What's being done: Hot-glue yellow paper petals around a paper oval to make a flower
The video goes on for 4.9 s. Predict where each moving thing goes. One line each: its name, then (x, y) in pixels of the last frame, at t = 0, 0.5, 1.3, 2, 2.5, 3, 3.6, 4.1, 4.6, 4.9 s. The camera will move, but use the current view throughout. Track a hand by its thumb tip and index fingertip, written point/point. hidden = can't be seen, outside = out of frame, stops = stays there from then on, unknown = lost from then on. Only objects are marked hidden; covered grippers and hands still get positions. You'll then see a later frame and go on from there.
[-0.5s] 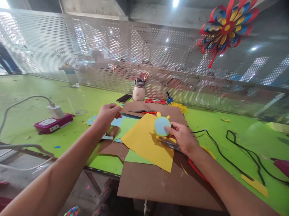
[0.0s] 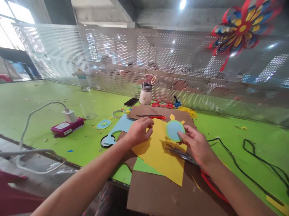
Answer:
blue paper oval with yellow petals: (175, 131) (175, 129) (166, 134) (149, 115) (149, 118) (148, 122) (149, 126) (148, 128) stops
blue hot glue gun: hidden hidden (179, 126) (176, 129) (175, 129) (179, 126) (185, 115) (178, 118) (178, 118) (179, 116)
left hand: (150, 129)/(152, 129) (150, 126)/(153, 126) (159, 128)/(160, 133) (146, 115)/(145, 118) (146, 117)/(145, 119) (147, 120)/(144, 123) (148, 122)/(144, 125) stops
right hand: (177, 132)/(176, 128) (178, 131)/(178, 126) (168, 137)/(167, 128) (190, 132)/(188, 133) (190, 135)/(185, 131) (188, 131)/(184, 128) (192, 120)/(189, 117) (186, 120)/(183, 118) stops

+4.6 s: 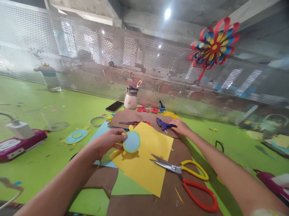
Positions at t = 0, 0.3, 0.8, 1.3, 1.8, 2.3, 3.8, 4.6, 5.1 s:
blue paper oval with yellow petals: (131, 142) (132, 142) (131, 142) (135, 144) (135, 155) (132, 196) (131, 183) (135, 159) (135, 160)
blue hot glue gun: (164, 125) (164, 123) (165, 122) (166, 120) stops
blue pen: (118, 128) (118, 128) hidden hidden hidden hidden (119, 120) (191, 168) (192, 175)
left hand: (131, 136)/(127, 139) (132, 136)/(127, 139) (131, 137)/(127, 139) (135, 140)/(132, 143) (135, 148)/(131, 151) (133, 184)/(132, 182) (133, 173)/(132, 171) (138, 150)/(134, 151) unknown

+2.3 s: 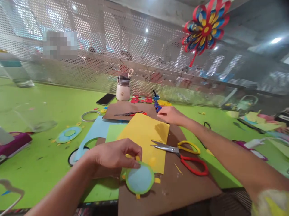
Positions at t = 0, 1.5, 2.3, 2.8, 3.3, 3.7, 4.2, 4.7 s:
blue paper oval with yellow petals: (140, 178) (137, 168) (137, 147) (137, 148) (137, 148) (139, 151) (145, 145) (145, 149)
yellow paper sheet: (144, 139) (144, 139) (144, 139) (144, 139) (144, 139) (144, 139) (150, 143) (150, 136)
large scissors with red and yellow handles: (176, 151) (176, 151) (178, 149) (178, 150) (185, 134) (179, 131) (193, 136) (193, 136)
blue pen: hidden (115, 112) (187, 147) (187, 152) (195, 138) (190, 135) (170, 130) (172, 120)
left hand: (139, 168)/(138, 167) (138, 159)/(136, 158) (139, 138)/(135, 140) unknown
right hand: (159, 116)/(158, 117) (120, 114)/(121, 113) (190, 155)/(179, 146) (196, 160)/(178, 146) (197, 144)/(188, 134) (189, 138)/(184, 130) (166, 134)/(164, 130) (162, 124)/(164, 122)

